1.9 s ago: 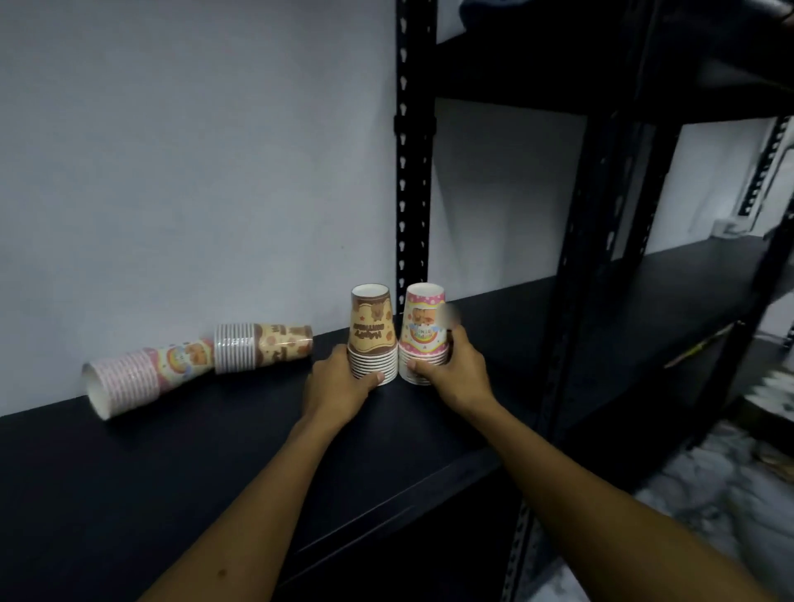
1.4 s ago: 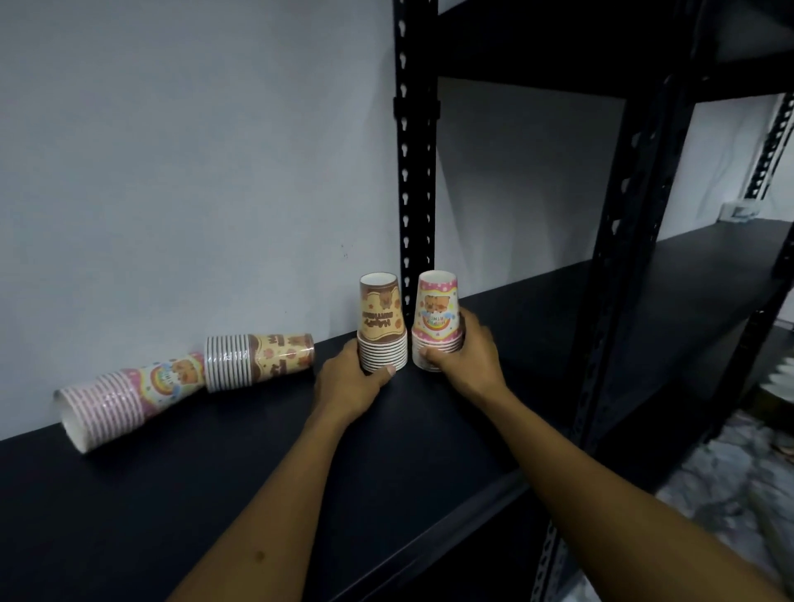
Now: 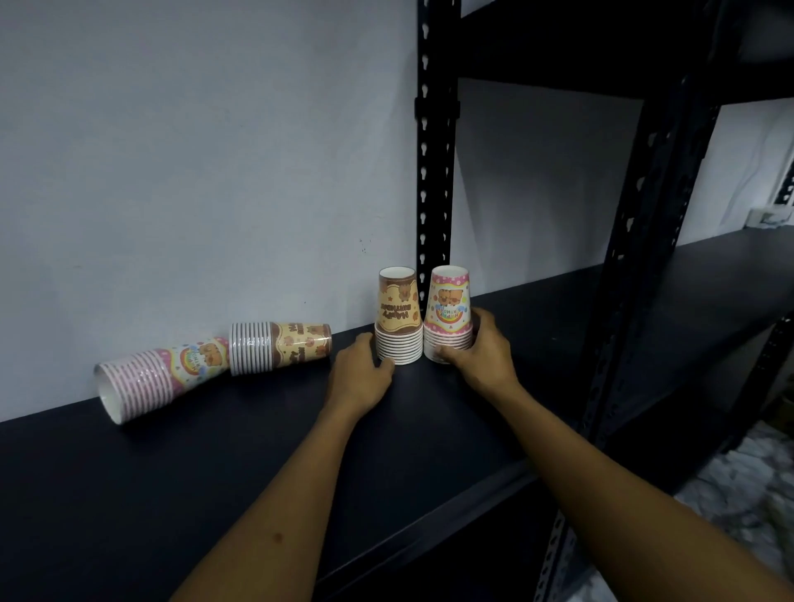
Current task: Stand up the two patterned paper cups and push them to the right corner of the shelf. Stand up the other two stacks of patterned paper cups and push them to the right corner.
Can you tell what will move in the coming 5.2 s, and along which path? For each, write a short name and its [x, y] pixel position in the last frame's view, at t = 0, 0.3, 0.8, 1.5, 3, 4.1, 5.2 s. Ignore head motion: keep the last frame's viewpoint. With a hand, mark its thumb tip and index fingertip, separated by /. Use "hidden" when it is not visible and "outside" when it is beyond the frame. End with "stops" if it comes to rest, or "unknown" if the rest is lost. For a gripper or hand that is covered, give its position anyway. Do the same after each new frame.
brown patterned birthday cup stack: [280, 345] [280, 345] [280, 345] [273, 345] [158, 363] [122, 356] [267, 360]
pink patterned bear cup stack: [163, 376] [163, 376] [163, 376] [173, 363] [85, 388] [77, 431] [358, 352]
left hand: [391, 357]/[377, 337] [373, 371]/[376, 366] [243, 403]/[252, 402] [185, 382]/[154, 342] [131, 444]/[67, 410] outside [287, 403]/[258, 350]
right hand: [436, 351]/[466, 312] [453, 364]/[474, 327] [346, 400]/[348, 356] [296, 368]/[310, 318] [185, 398]/[213, 358] [55, 492]/[88, 420] [342, 394]/[361, 345]

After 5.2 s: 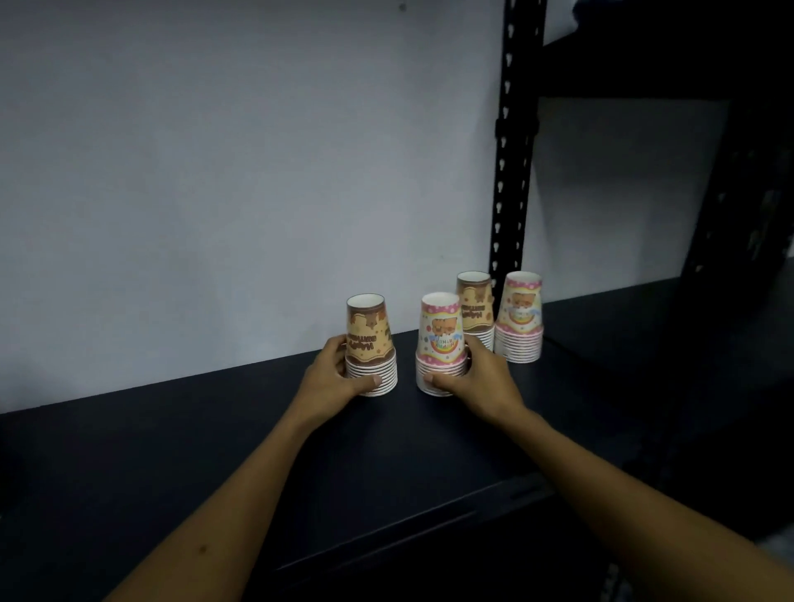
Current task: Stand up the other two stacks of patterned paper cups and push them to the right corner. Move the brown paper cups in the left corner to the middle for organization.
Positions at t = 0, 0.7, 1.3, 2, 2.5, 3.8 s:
brown patterned birthday cup stack: [370, 344] [477, 338] stops
pink patterned bear cup stack: [442, 344] [524, 342] [522, 341] [522, 340] [521, 351] [521, 351]
left hand: [381, 382]/[358, 337] [488, 374]/[459, 328] [478, 382]/[457, 338] [478, 379]/[461, 341] [455, 385]/[436, 361] outside
right hand: [428, 377]/[444, 339] [516, 370]/[540, 337] [530, 375]/[537, 336] [527, 374]/[543, 336] [538, 389]/[557, 359] outside/[19, 475]

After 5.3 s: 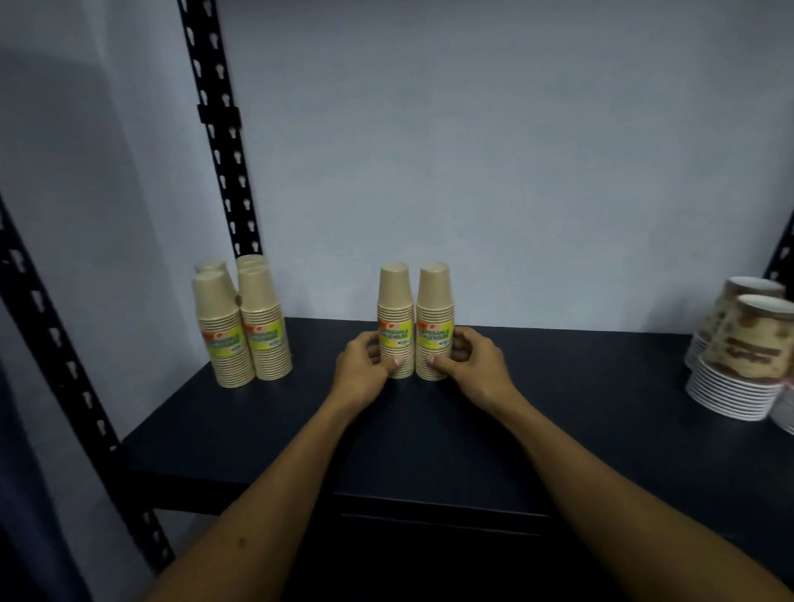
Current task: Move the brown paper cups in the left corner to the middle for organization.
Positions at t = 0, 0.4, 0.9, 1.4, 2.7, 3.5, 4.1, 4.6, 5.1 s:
plain brown cup stack with label: [396, 320] [409, 305] [408, 304] [408, 303] [407, 303] [407, 258] stops
plain brown cup stack with label: [434, 321] [443, 304] [444, 305] [444, 304] [443, 304] [444, 258] stops
plain brown cup stack with label: [223, 329] [223, 329] [223, 329] [223, 329] [223, 329] [223, 329] [223, 329] [197, 330] [234, 343]
plain brown cup stack with label: [264, 323] [264, 323] [264, 323] [264, 323] [264, 323] [264, 323] [264, 323] [232, 324] [273, 339]
left hand: [404, 359]/[388, 332] [412, 342]/[399, 322] [416, 339]/[398, 323] [415, 344]/[399, 321] [413, 346]/[400, 321] [330, 357]/[333, 349] [231, 362]/[190, 337] [243, 366]/[221, 342] [273, 381]/[257, 350]
right hand: [427, 358]/[438, 329] [436, 336]/[450, 312] [438, 337]/[449, 316] [439, 335]/[449, 315] [437, 336]/[449, 315] [412, 355]/[420, 340] [269, 359]/[301, 323] [267, 364]/[279, 331] [301, 375]/[314, 341]

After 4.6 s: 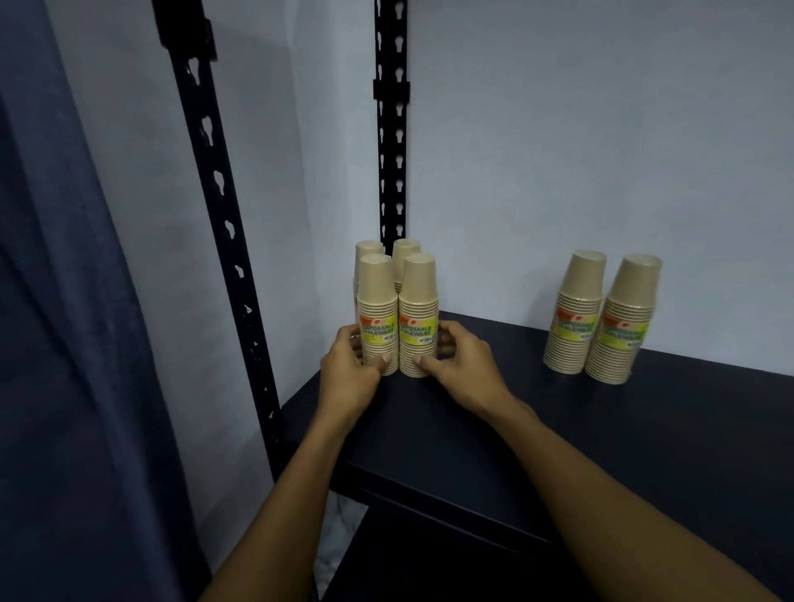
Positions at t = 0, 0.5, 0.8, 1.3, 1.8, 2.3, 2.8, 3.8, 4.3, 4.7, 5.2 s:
plain brown cup stack with label: [378, 315] [415, 330] [489, 342] [570, 336] [578, 334] stops
plain brown cup stack with label: [418, 315] [458, 331] [539, 346] [628, 351] [633, 344] stops
left hand: [389, 354]/[368, 325] [422, 376]/[406, 341] [492, 390]/[478, 355] [566, 382]/[552, 356] [578, 378]/[556, 354] [585, 379]/[554, 359] [571, 391]/[551, 358] [570, 391]/[553, 359] [568, 389]/[551, 359] [545, 381]/[526, 352] [420, 361]/[409, 336]
right hand: [414, 356]/[426, 323] [452, 376]/[465, 340] [531, 396]/[541, 357] [613, 401]/[634, 362] [622, 391]/[637, 357] [626, 388]/[642, 362] [630, 394]/[644, 367] [629, 395]/[642, 375] [627, 395]/[639, 372] [643, 407]/[661, 383] [480, 409]/[486, 373]

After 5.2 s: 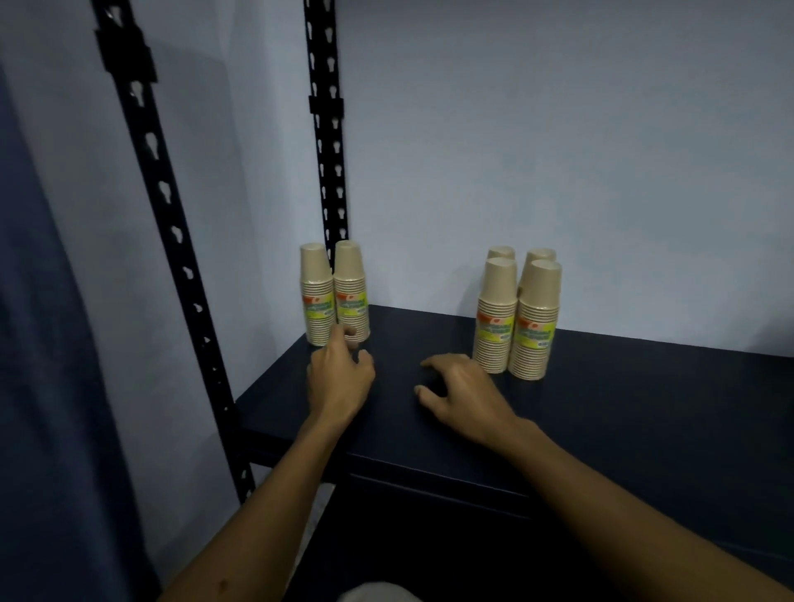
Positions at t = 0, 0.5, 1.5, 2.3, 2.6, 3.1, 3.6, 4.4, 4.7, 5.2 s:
plain brown cup stack with label: [318, 294] [317, 294] [364, 324] [499, 343] [502, 340] [501, 340] [497, 338] stops
plain brown cup stack with label: [351, 292] [350, 291] [407, 330] [550, 351] [553, 346] [551, 349] [547, 345] [544, 344] stops
left hand: [363, 349]/[352, 327] [328, 329]/[286, 300] [371, 363]/[357, 336] [505, 386]/[486, 358] [515, 381]/[488, 354] [505, 400]/[483, 364] [497, 394]/[480, 363] [498, 391]/[482, 377] stops
right hand: [415, 384]/[421, 355] [353, 326]/[375, 294] [401, 373]/[414, 335] [540, 397]/[554, 356] [540, 389]/[555, 352] [544, 405]/[555, 358] [543, 402]/[553, 362] [539, 400]/[551, 367] stops

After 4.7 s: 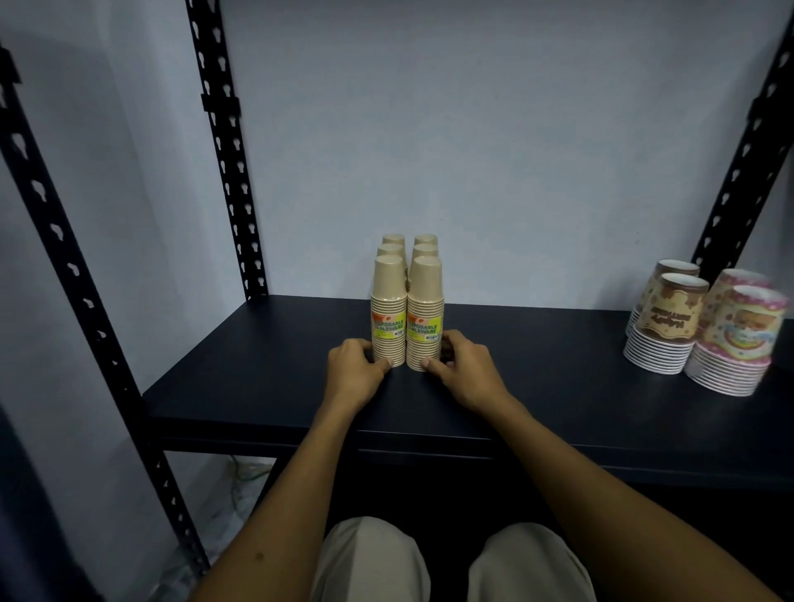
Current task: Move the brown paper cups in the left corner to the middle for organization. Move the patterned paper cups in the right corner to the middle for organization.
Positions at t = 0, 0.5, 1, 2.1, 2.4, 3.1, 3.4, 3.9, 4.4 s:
brown patterned birthday cup stack: [667, 323] [667, 323] [667, 323] [667, 323] [667, 323] [667, 323] [669, 321] [579, 309] [479, 291]
pink patterned bear cup stack: [737, 340] [737, 340] [737, 340] [737, 340] [737, 340] [737, 340] [736, 339] [635, 320] [521, 296]
left hand: [390, 356]/[380, 347] [389, 356]/[378, 346] [388, 354]/[377, 345] [411, 390]/[408, 384] [492, 400]/[491, 394] [648, 367]/[625, 335] [675, 357]/[650, 313] [587, 342]/[563, 305] [484, 322]/[460, 306]
right hand: [423, 359]/[435, 332] [421, 359]/[434, 337] [421, 359]/[433, 336] [462, 383]/[463, 370] [541, 401]/[546, 401] [752, 383]/outside [724, 367]/[757, 342] [629, 344]/[645, 319] [523, 319]/[530, 295]

